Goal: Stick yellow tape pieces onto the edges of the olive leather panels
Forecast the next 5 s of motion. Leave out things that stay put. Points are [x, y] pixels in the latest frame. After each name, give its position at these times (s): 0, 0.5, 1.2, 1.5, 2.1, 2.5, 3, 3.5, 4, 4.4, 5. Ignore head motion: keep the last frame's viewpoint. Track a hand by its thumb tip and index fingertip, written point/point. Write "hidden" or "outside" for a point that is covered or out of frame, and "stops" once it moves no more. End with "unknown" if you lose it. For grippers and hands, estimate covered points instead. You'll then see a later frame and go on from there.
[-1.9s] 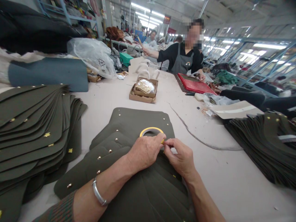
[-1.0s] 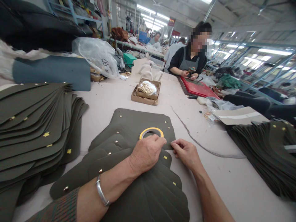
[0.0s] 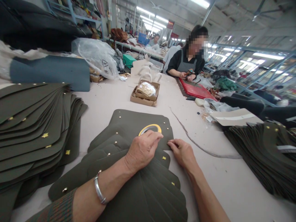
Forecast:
yellow tape roll: [150, 133] [151, 135] [152, 138] [155, 137] [149, 137] [149, 137] [149, 137] [149, 133] [153, 137] [154, 136] [157, 129]
fanned stack of olive leather panels: [132, 166] [132, 167] [132, 166] [132, 166] [132, 166] [132, 166] [132, 165] [132, 152] [132, 160] stops
left hand: [159, 139]/[163, 138] [161, 141]/[165, 129] [164, 146]/[163, 148] [164, 146]/[164, 149] [158, 148]/[159, 150] [157, 148]/[158, 150] [157, 148]/[159, 150] [156, 141]/[160, 144] [163, 144]/[169, 136] [162, 146]/[166, 141] [164, 135]/[164, 137]
right hand: [170, 143]/[168, 144] [170, 151]/[171, 159] [169, 148]/[166, 150] [172, 140]/[172, 143] [169, 140]/[168, 142] [173, 143]/[170, 143] [169, 140]/[168, 143] [167, 146]/[164, 150] [170, 147]/[167, 148] [168, 145]/[164, 146] [171, 132]/[171, 135]

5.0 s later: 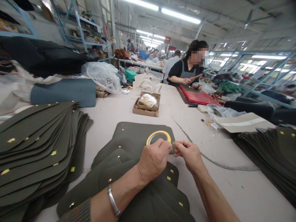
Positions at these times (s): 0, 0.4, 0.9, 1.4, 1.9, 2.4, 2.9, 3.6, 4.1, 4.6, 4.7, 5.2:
yellow tape roll: [159, 141] [150, 141] [149, 142] [150, 140] [156, 144] [156, 144] [156, 143] [151, 144] [149, 144] [149, 144] [152, 143] [155, 144]
left hand: [166, 147]/[167, 149] [157, 149]/[160, 151] [156, 151]/[159, 152] [159, 148]/[161, 149] [165, 152]/[171, 142] [165, 152]/[167, 151] [166, 151]/[167, 153] [158, 153]/[161, 155] [157, 153]/[160, 154] [160, 151]/[161, 152] [162, 151]/[164, 151] [166, 154]/[168, 146]
right hand: [173, 143]/[173, 146] [171, 147]/[170, 150] [172, 149]/[170, 149] [171, 151]/[169, 153] [174, 151]/[171, 147] [172, 153]/[169, 154] [169, 148]/[171, 153] [171, 148]/[170, 151] [171, 151]/[169, 151] [171, 155]/[169, 158] [171, 154]/[169, 156] [170, 152]/[166, 152]

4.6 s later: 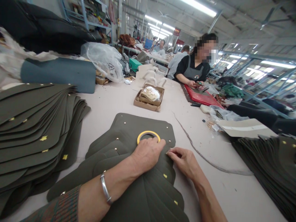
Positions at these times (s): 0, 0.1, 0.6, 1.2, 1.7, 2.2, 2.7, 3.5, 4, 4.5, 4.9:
yellow tape roll: [149, 139] [152, 139] [155, 140] [156, 138] [150, 137] [150, 137] [150, 138] [154, 138] [154, 136] [151, 137] [150, 137]
left hand: [160, 148]/[161, 149] [162, 148]/[164, 148] [165, 151]/[169, 144] [165, 147]/[165, 149] [157, 147]/[159, 149] [156, 147]/[159, 149] [157, 147]/[160, 148] [164, 147]/[169, 139] [165, 144]/[164, 147] [159, 146]/[160, 148] [158, 145]/[160, 147]
right hand: [170, 152]/[167, 155] [170, 152]/[168, 153] [170, 150]/[166, 150] [175, 141]/[175, 144] [170, 140]/[170, 144] [172, 142]/[170, 143] [170, 143]/[169, 146] [170, 147]/[165, 146] [171, 142]/[170, 144] [170, 138]/[170, 142] [173, 138]/[173, 137]

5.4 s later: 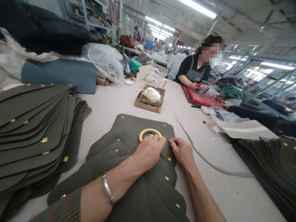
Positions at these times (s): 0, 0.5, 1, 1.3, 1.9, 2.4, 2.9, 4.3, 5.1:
yellow tape roll: [151, 137] [156, 139] [150, 137] [149, 137] [148, 136] [149, 135] stops
left hand: [161, 145]/[162, 146] [163, 146]/[169, 141] [161, 142]/[163, 142] unknown
right hand: [171, 141]/[169, 143] [172, 146]/[169, 141] [167, 146]/[164, 144] [163, 142]/[161, 141] [169, 140]/[169, 144] [167, 140]/[167, 137] [166, 140]/[165, 141] [166, 144]/[165, 145] [169, 138]/[169, 142]

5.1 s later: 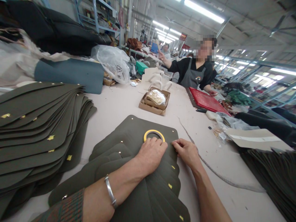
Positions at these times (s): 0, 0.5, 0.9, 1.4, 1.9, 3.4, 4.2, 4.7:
left hand: [161, 149]/[164, 151] [163, 148]/[164, 149] [166, 146]/[167, 147] [168, 149]/[173, 139] [166, 145]/[166, 148] [161, 149]/[163, 151] [170, 148]/[176, 141] [168, 148]/[169, 149]
right hand: [173, 142]/[173, 146] [174, 144]/[172, 144] [171, 151]/[171, 156] [174, 148]/[170, 147] [172, 146]/[170, 148] [177, 145]/[175, 146] [177, 148]/[173, 144] [175, 150]/[171, 150]

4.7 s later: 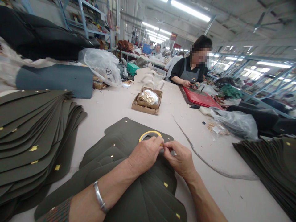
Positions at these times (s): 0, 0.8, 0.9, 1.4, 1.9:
right hand: [168, 148]/[164, 149] [171, 138]/[171, 142] [170, 138]/[170, 143] [170, 137]/[171, 134] [168, 137]/[167, 140]

